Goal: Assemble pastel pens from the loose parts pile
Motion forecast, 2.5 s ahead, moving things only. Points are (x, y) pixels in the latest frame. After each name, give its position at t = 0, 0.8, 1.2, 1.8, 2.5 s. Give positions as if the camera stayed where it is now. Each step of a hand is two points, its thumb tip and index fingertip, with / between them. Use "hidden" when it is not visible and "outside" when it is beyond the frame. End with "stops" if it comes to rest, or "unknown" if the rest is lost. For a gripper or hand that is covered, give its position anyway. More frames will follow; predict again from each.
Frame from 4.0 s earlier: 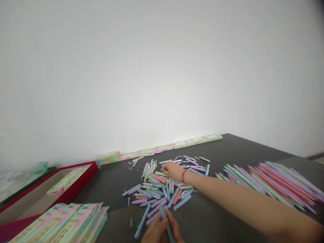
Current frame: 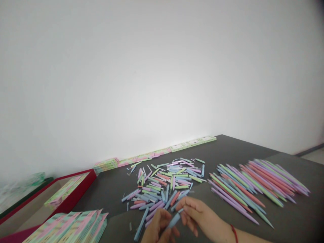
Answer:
blue pen barrel: (173, 222) (170, 225) hidden hidden (158, 234)
small blue pen plunger: (181, 211) (177, 233) (176, 236) (175, 227) (175, 214)
left hand: (175, 229)/(171, 225) (161, 230)/(168, 224) (160, 227)/(167, 212) (139, 230)/(145, 231) (164, 208)/(161, 217)
right hand: (180, 207)/(177, 211) (178, 231)/(169, 230) (179, 235)/(166, 227) (180, 225)/(173, 227) (178, 210)/(175, 213)

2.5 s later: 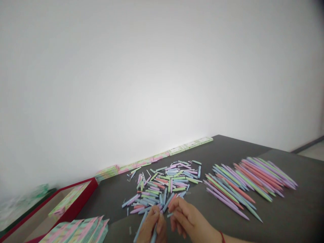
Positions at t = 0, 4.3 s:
blue pen barrel: (154, 234) (160, 238)
small blue pen plunger: (170, 215) (167, 234)
left hand: (160, 210)/(158, 219) (148, 212)/(151, 218)
right hand: (172, 211)/(170, 214) (180, 237)/(173, 241)

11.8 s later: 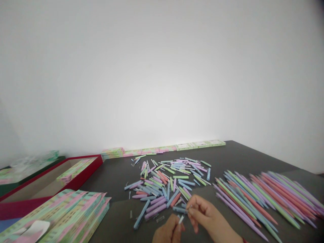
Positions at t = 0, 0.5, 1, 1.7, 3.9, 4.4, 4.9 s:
white pen refill: hidden hidden (183, 219) (186, 200) hidden (178, 219) (173, 213)
right hand: (186, 208)/(188, 214) (186, 207)/(187, 213) (184, 213)/(185, 216) (196, 190)/(197, 196) (178, 233)/(179, 231) (181, 224)/(179, 221) (194, 216)/(192, 214)

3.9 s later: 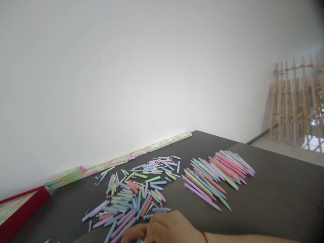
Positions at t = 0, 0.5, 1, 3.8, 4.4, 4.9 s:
blue tapered pen front section: (150, 217) (154, 218) (157, 220) (151, 225) (154, 238) (155, 242)
right hand: outside (151, 237)/(149, 234) (167, 218)/(165, 216) (154, 225)/(151, 224) (156, 235)/(158, 239) (156, 237)/outside

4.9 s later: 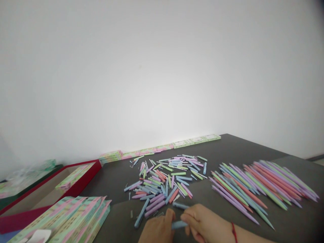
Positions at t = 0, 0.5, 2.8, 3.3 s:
right hand: (183, 220)/(188, 234) (184, 224)/(186, 232) (196, 170)/(192, 164) (180, 165)/(183, 160)

